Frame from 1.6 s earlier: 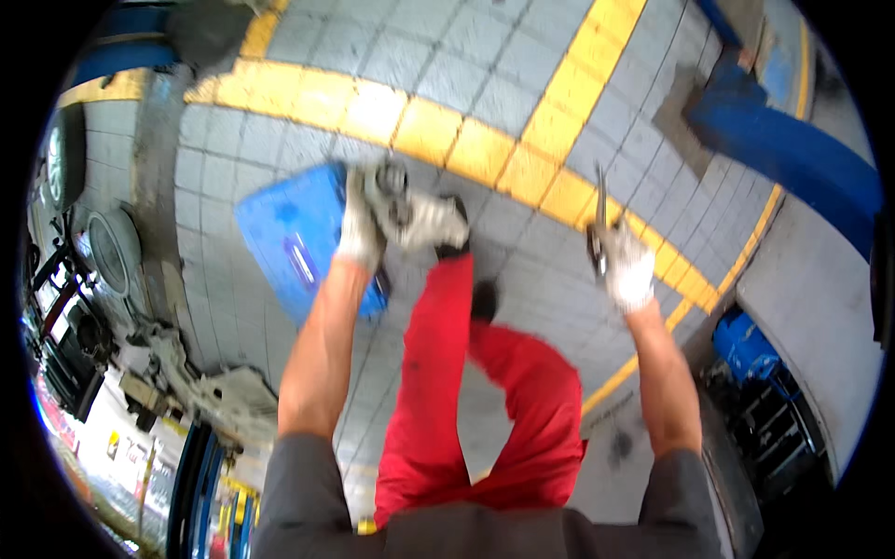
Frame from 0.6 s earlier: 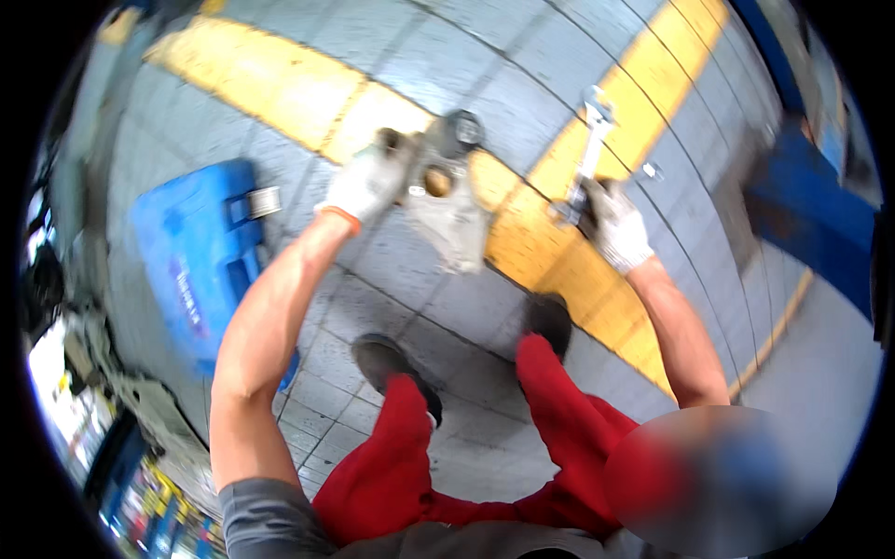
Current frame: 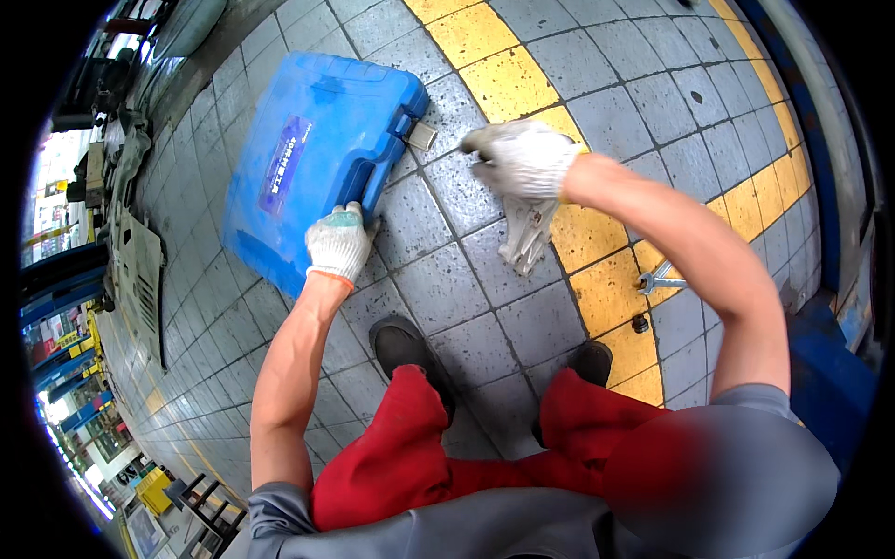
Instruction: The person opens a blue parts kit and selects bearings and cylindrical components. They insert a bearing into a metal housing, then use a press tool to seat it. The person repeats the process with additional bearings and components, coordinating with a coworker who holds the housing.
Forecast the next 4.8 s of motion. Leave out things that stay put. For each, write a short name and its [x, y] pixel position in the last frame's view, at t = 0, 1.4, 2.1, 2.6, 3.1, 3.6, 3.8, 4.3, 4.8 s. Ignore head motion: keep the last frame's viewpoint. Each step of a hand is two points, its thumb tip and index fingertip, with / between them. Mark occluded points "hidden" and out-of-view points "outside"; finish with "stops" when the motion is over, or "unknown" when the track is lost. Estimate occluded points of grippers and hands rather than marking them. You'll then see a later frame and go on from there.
blue plastic press kit case: [319, 165] [335, 165] [297, 181] [256, 172] [275, 161] [303, 165] stops
black threaded rod with nut: hidden hidden hidden [132, 145] [132, 145] [132, 145] [132, 145] [201, 217] [457, 386]
left hand: [370, 226]/[351, 213] [398, 195]/[376, 193] [232, 156]/[216, 157] [137, 161]/[117, 161] [173, 176]/[164, 159] [207, 187]/[197, 186] [205, 184]/[196, 185] [134, 198]/[144, 196] [365, 342]/[356, 319]
right hand: [477, 162]/[470, 148] [360, 263]/[384, 249] [397, 249]/[426, 248] [425, 293]/[433, 280] [455, 334]/[457, 320] [464, 324]/[467, 312] [476, 322]/[481, 312] [482, 315]/[488, 308] [478, 374]/[480, 319]

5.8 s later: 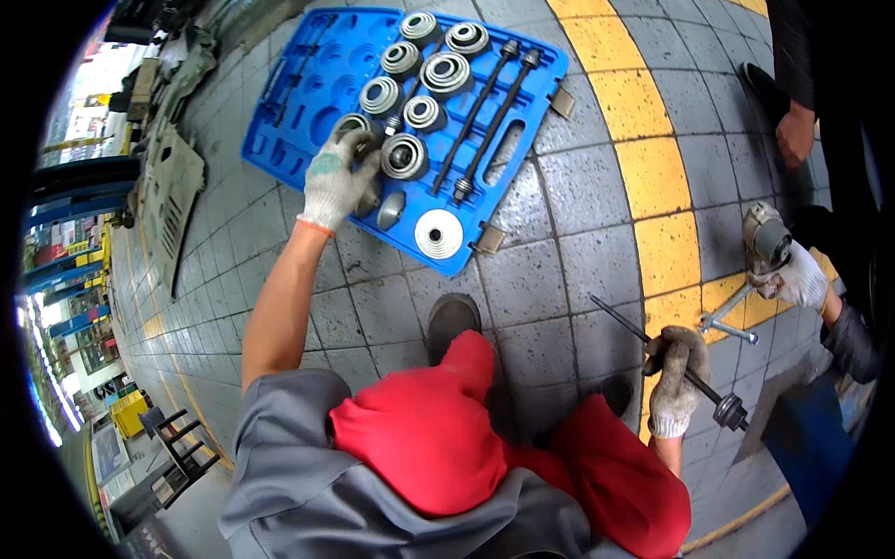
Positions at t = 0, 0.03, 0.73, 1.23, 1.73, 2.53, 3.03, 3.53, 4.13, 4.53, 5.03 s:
black threaded rod with nut: [668, 361] [664, 355] [647, 343] [690, 335] [766, 389] [729, 385] [735, 391] [739, 399] [734, 375] [771, 401] [688, 378]
stepped metal disc: hidden hidden [347, 188] [406, 181] [592, 258] [643, 332] [616, 306] [600, 291] [611, 333] [636, 340] [669, 353]
left hand: [378, 164]/[366, 145] [392, 181]/[383, 160] [341, 191]/[331, 185] [392, 185]/[395, 171] [581, 271]/[578, 240] [635, 347]/[636, 314] [605, 317]/[611, 288] [583, 296]/[599, 279] [568, 336]/[604, 336] [601, 349]/[630, 347] [619, 384]/[643, 374]
right hand: [677, 340]/[666, 333] [677, 338]/[665, 332] [684, 336]/[669, 325] [733, 385]/[686, 349] [689, 385]/[686, 352] [606, 370]/[658, 287] [670, 445]/[709, 383] [785, 511]/[823, 455] [808, 430]/[816, 383] [779, 404]/[789, 370] [656, 377]/[671, 314]

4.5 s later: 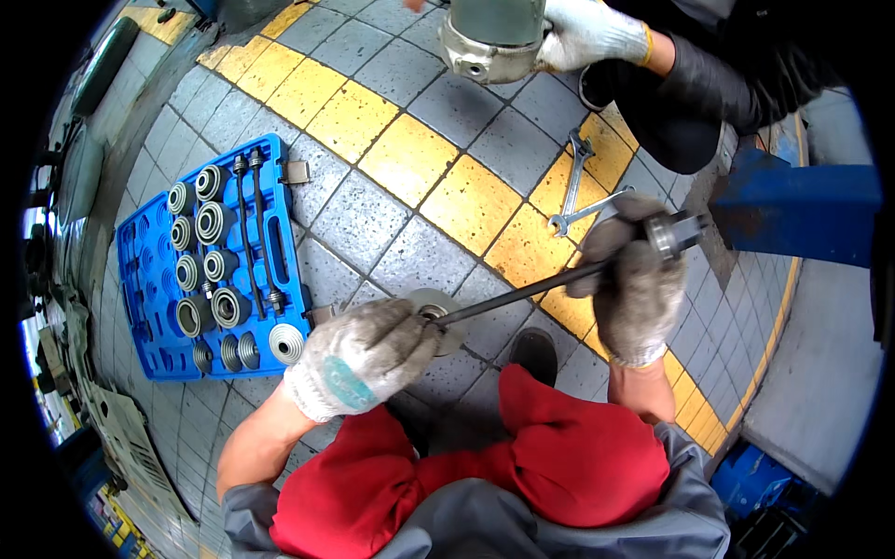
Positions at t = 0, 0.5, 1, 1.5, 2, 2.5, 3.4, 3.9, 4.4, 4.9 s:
black threaded rod with nut: [559, 281] [485, 308] [461, 298] [464, 305] [467, 306] [476, 307] [564, 262] [578, 266] [500, 264] [499, 284]
stepped metal disc: [434, 320] [479, 303] [523, 285] [522, 301] [498, 315] [512, 312] [659, 282] [592, 266] [574, 273] [565, 270]
steel cylindrical sleeve: [211, 182] [211, 182] [211, 182] [214, 180] [213, 180] [173, 166] [417, 247] [546, 274] [544, 270] [539, 278]
left hand: [415, 349]/[429, 332] [455, 365]/[466, 342] [270, 240]/[256, 222] [218, 184]/[206, 164] [214, 187]/[198, 172] [173, 167]/[165, 150] [384, 253]/[400, 194] [542, 315]/[503, 252] [533, 291]/[514, 238] [539, 310]/[511, 254]
right hand: [631, 249]/[618, 204] [473, 337]/[463, 266] [533, 283]/[520, 266] [525, 318]/[510, 274] [497, 328]/[490, 270] [505, 312]/[500, 273] [686, 253]/[658, 242] [571, 279]/[601, 236] [600, 232]/[531, 229] [569, 250]/[546, 229]

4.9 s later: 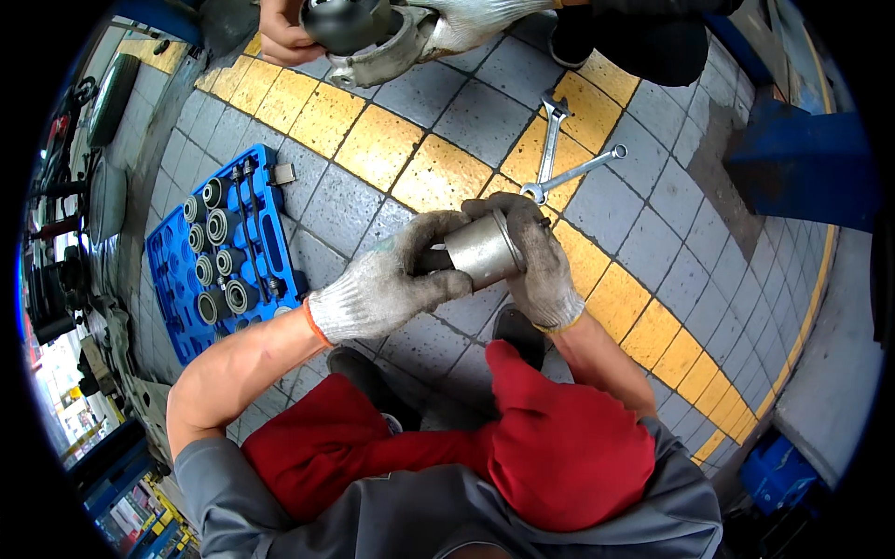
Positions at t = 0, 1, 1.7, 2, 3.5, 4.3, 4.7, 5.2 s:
black threaded rod with nut: [436, 260] [510, 245] [523, 229] [443, 282] [461, 247] [461, 255] [482, 255] [513, 252]
stepped metal disc: [510, 242] [608, 216] hidden hidden hidden [525, 210] [552, 200] [603, 199]
steel cylindrical sleeve: [481, 252] [582, 224] [534, 220] [520, 214] [480, 230] [492, 227] [505, 227] [534, 231]
left hand: [468, 285]/[455, 229] [418, 196]/[412, 175] [492, 255]/[486, 253] [502, 243]/[489, 259] [498, 271]/[485, 253] [505, 278]/[481, 247] [532, 280]/[504, 231] [568, 283]/[528, 207]
right hand: [510, 220]/[488, 200] [615, 202]/[596, 189] [592, 175]/[548, 175] [572, 170]/[536, 163] [555, 185]/[511, 182] [566, 198]/[508, 173] [593, 216]/[545, 160] [657, 171]/[596, 146]

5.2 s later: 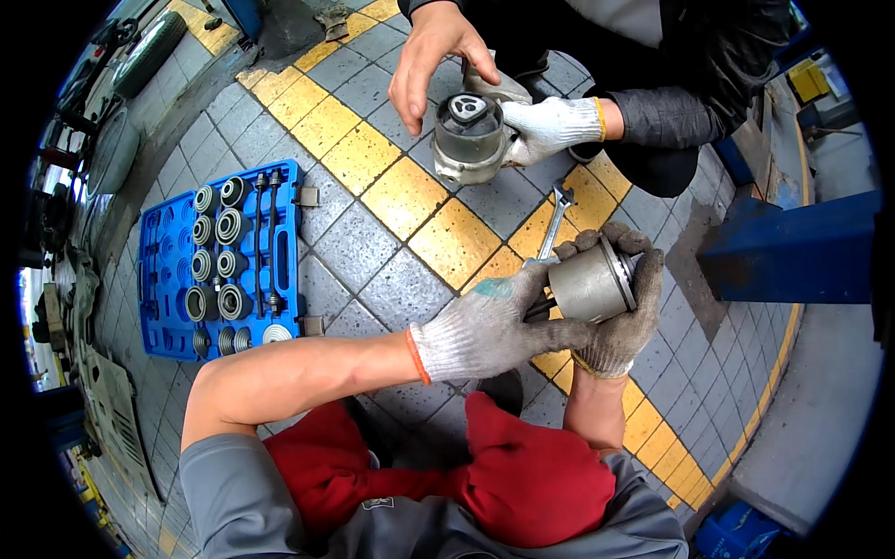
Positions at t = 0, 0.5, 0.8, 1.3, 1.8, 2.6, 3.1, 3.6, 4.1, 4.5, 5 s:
cylindrical rubber-core bushing: [468, 126] [468, 126] [468, 126] [468, 126] [468, 126] [468, 126] [468, 126] [475, 197] [459, 199] [455, 200] [463, 203]
black threaded rod with nut: [543, 306] [561, 336] [583, 342] [600, 313] [545, 347] [513, 325] [509, 325] [511, 323] [526, 311] [534, 321] [505, 343]
stepped metal disc: [617, 274] [687, 296] [722, 301] [772, 292] [684, 280] [602, 274] [595, 274] [594, 272] [598, 268] [608, 276] [600, 278]
steel cylindrical sleeve: [586, 285] [661, 306] [695, 309] [741, 297] [657, 297] [582, 291] [578, 289] [577, 287] [581, 285] [590, 292] [580, 295]
left hand: [585, 332]/[552, 275] [459, 237]/[406, 158] [484, 233]/[438, 144] [430, 248]/[402, 172] [439, 267]/[402, 186] [448, 271]/[411, 175] [453, 259]/[450, 159] [481, 268]/[456, 187] [449, 260]/[427, 158] [453, 238]/[427, 167] [436, 286]/[403, 203]
right hand: [657, 257]/[618, 235] [720, 284]/[700, 271] [746, 292]/[732, 280] [798, 292]/[783, 260] [713, 261]/[687, 245] [635, 251]/[606, 252] [627, 250]/[599, 254] [624, 250]/[599, 252] [628, 250]/[601, 245] [639, 258]/[609, 251] [620, 261]/[596, 257]

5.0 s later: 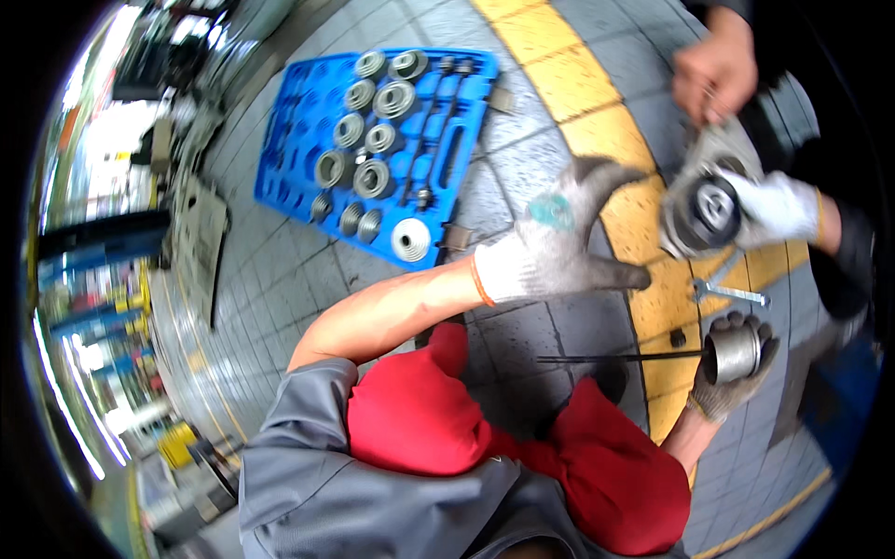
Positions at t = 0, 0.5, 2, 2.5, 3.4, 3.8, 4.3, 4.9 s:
black threaded rod with nut: [643, 356] [615, 320] [589, 321] [573, 319] [592, 324] [579, 323] [584, 313] [585, 293]
stepped metal disc: [754, 349] hidden hidden hidden [682, 321] [622, 272] [613, 260] [596, 240]
steel cylindrical sleeve: [730, 354] [686, 322] [659, 323] [652, 320] [664, 329] [618, 289] [592, 271] [594, 257]
stepped metal disc: [320, 207] [320, 207] [322, 212] [311, 211] [409, 267] [421, 296] [404, 282] [491, 274]
left hand: [626, 280]/[632, 171] [349, 216]/[333, 204] [327, 217]/[321, 214] [296, 217]/[315, 200] [405, 255]/[434, 243] [423, 292]/[442, 285] [410, 273]/[424, 261] [497, 282]/[503, 252]
right hand: [776, 344]/[763, 329] [728, 307]/[702, 290] [709, 318]/[690, 304] [705, 318]/[685, 306] [712, 323]/[694, 313] [646, 253]/[643, 260] [609, 232]/[624, 232] [665, 305]/[732, 283]

